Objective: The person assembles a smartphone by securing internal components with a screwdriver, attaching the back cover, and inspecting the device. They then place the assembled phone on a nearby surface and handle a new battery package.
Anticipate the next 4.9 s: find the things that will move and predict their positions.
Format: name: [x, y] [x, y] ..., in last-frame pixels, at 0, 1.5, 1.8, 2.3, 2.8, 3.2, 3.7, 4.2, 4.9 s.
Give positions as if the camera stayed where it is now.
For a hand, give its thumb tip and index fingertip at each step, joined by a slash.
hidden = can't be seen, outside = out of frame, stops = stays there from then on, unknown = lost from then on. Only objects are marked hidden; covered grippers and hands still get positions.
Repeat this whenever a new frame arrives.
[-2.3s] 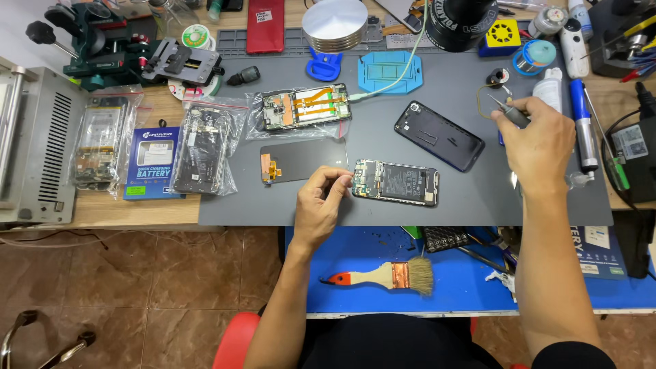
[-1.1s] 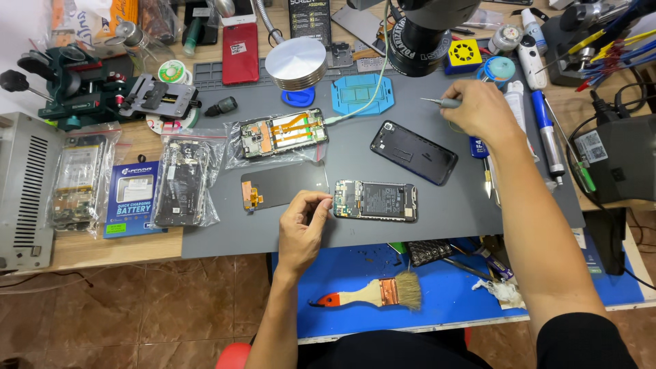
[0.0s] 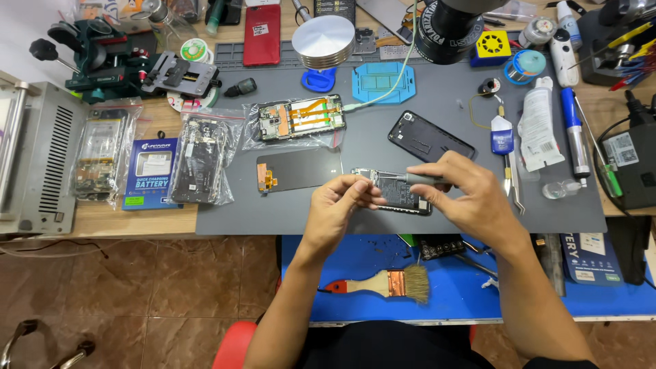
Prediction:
gray precision screwdriver: [415, 178] [404, 186] [405, 186] [434, 147] [400, 148] [390, 151] [385, 154] [379, 160] [380, 161]
left hand: [363, 183]/[370, 184] [363, 185]/[369, 183] [364, 186]/[367, 182] [357, 178]/[355, 163] [346, 179]/[355, 169] [356, 187]/[370, 180] [352, 187]/[367, 178] [350, 188]/[363, 177] [360, 193]/[376, 181]
right hand: [413, 188]/[410, 170] [402, 192]/[399, 179] [406, 198]/[403, 176] [435, 151]/[436, 136] [397, 158]/[417, 129] [389, 161]/[400, 136] [386, 162]/[396, 140] [381, 162]/[381, 146] [382, 167]/[380, 152]

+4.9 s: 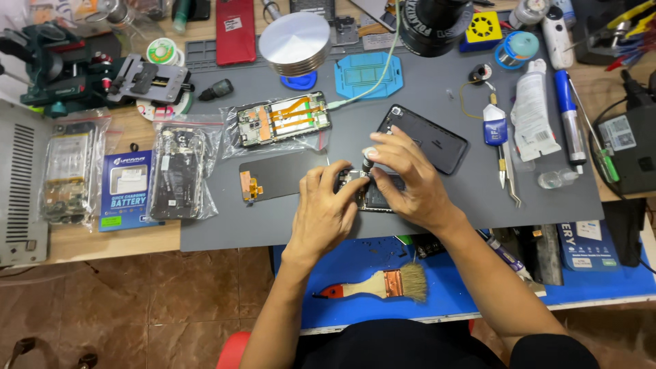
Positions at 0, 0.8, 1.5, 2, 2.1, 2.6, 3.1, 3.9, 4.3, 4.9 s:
left hand: [348, 196]/[364, 182] [337, 193]/[351, 180] [334, 191]/[348, 180] [335, 192]/[349, 181] [335, 192]/[349, 181] [345, 194]/[360, 178] stops

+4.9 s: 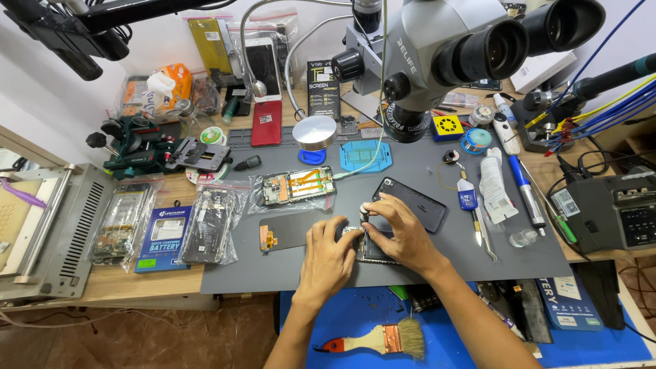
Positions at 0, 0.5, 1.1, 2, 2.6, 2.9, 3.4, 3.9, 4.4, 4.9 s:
gray precision screwdriver: [365, 215] [364, 220] [418, 198] [447, 196] [447, 198] [448, 199] [449, 197] [445, 199] stops
right hand: [364, 225]/[364, 205] [366, 227]/[370, 209] [416, 204]/[439, 187] [445, 202]/[470, 187] [444, 205]/[468, 189] [443, 206]/[468, 189] [443, 205]/[466, 188] stops

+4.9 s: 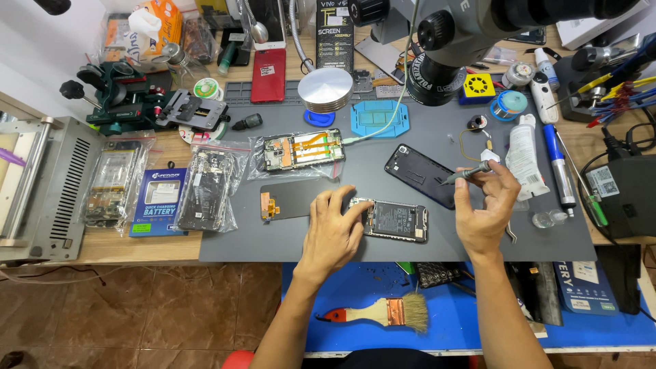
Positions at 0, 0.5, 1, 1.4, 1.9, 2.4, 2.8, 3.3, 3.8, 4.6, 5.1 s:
gray precision screwdriver: [465, 173] [464, 175] [471, 158] [480, 162] [452, 181] [422, 185] [413, 181] [447, 157] [456, 159] stops
small SIM card tray: [415, 177] [415, 177] [415, 177] [413, 178] [374, 172] stops
left hand: [356, 219]/[370, 206] [356, 219]/[369, 208] [381, 193]/[387, 185] [415, 180]/[411, 171] [375, 172]/[370, 170] [357, 168]/[361, 162] [329, 169]/[336, 160] [332, 171]/[340, 163] stops
right hand: [461, 180]/[491, 162] [458, 181]/[490, 164] [464, 164]/[496, 148] [474, 167]/[502, 152] [442, 186]/[447, 179] [413, 190]/[416, 181] [411, 184]/[403, 178] [440, 162]/[446, 154] [390, 236]/[397, 206] stops

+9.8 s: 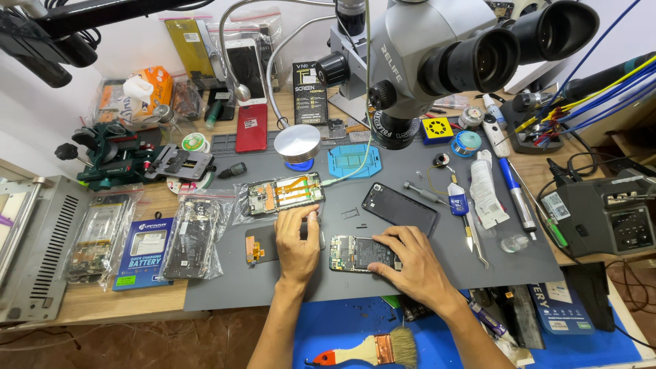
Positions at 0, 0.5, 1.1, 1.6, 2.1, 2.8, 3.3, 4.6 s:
gray precision screwdriver: [425, 194] [425, 194] [425, 194] [425, 194] [425, 194] [425, 194] [425, 194] [407, 187]
right hand: [370, 266]/[375, 238] [371, 266]/[375, 237] [372, 266]/[375, 237] [371, 266]/[374, 237] [371, 265]/[374, 237] [371, 266]/[375, 237] [367, 278]/[372, 240] [410, 189]/[403, 181]

